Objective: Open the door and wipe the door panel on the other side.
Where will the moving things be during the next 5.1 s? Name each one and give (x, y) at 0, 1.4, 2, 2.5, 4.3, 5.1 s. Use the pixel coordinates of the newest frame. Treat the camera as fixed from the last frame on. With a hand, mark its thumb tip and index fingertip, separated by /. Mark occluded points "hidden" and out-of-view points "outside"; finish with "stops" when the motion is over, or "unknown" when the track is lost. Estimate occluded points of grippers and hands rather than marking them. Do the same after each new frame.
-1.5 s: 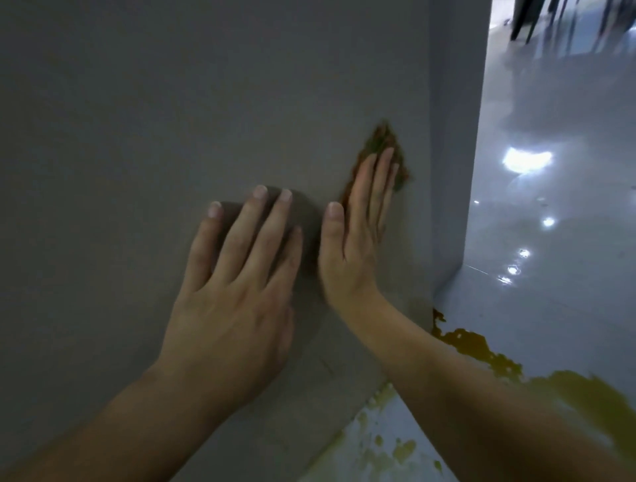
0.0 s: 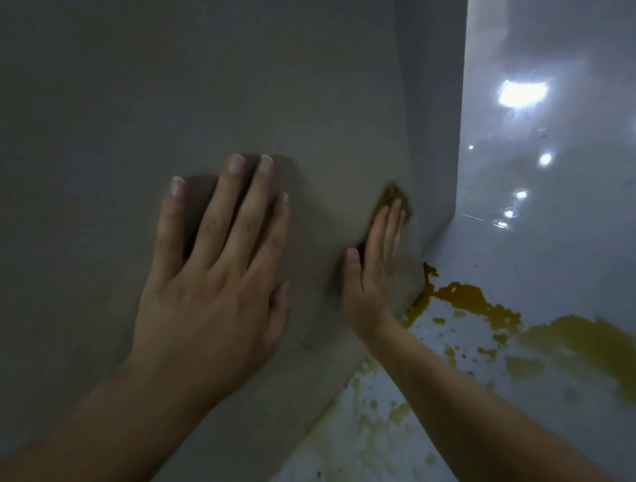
green and orange sponge: (386, 214) (358, 265) (253, 158) (84, 39) (312, 384) (93, 286)
left hand: (275, 272)/(267, 186) (204, 331)/(201, 254) (124, 396)/(99, 301) (55, 426)/(8, 324) (199, 398)/(193, 323) outside
right hand: (354, 243)/(386, 211) (321, 275)/(364, 245) (198, 223)/(245, 154) (43, 168)/(93, 52) (292, 372)/(329, 344) (107, 381)/(52, 317)

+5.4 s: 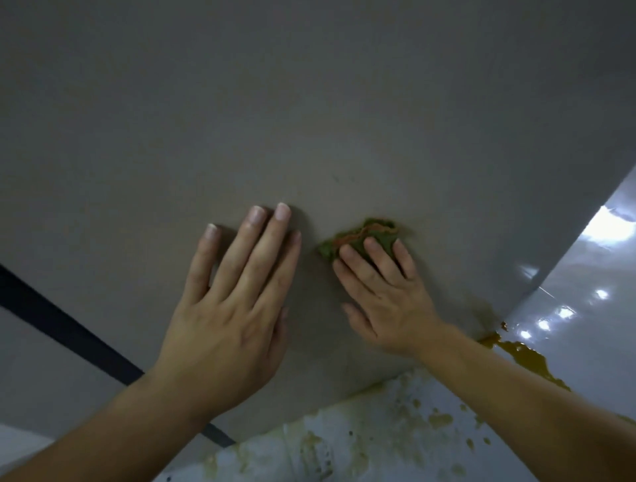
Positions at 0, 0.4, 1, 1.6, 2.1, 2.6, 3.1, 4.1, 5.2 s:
green and orange sponge: (362, 244) (335, 247) (427, 191) (445, 264) (427, 346) (358, 383) (373, 347) (244, 263) (292, 328)
left hand: (278, 297)/(285, 225) (266, 299)/(256, 220) (300, 310)/(310, 241) (324, 328)/(346, 277) (328, 331)/(351, 284) (323, 333)/(348, 286) (263, 338)/(283, 286) (136, 361)/(138, 290) (221, 376)/(231, 345)
right hand: (343, 297)/(333, 254) (335, 292)/(306, 256) (365, 255)/(400, 198) (394, 282)/(434, 261) (410, 335)/(426, 338) (357, 374)/(378, 374) (343, 352)/(375, 336) (250, 318)/(219, 273) (294, 343)/(278, 337)

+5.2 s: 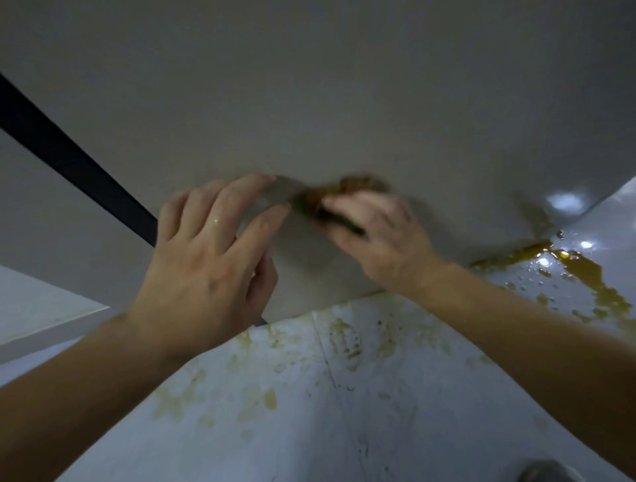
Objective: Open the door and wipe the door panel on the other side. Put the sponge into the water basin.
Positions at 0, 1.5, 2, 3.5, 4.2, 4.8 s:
green and orange sponge: (338, 201) (413, 321) hidden hidden outside outside
left hand: (259, 239)/(270, 206) (331, 299)/(319, 276) unknown
right hand: (339, 219)/(321, 209) (407, 319)/(407, 307) unknown

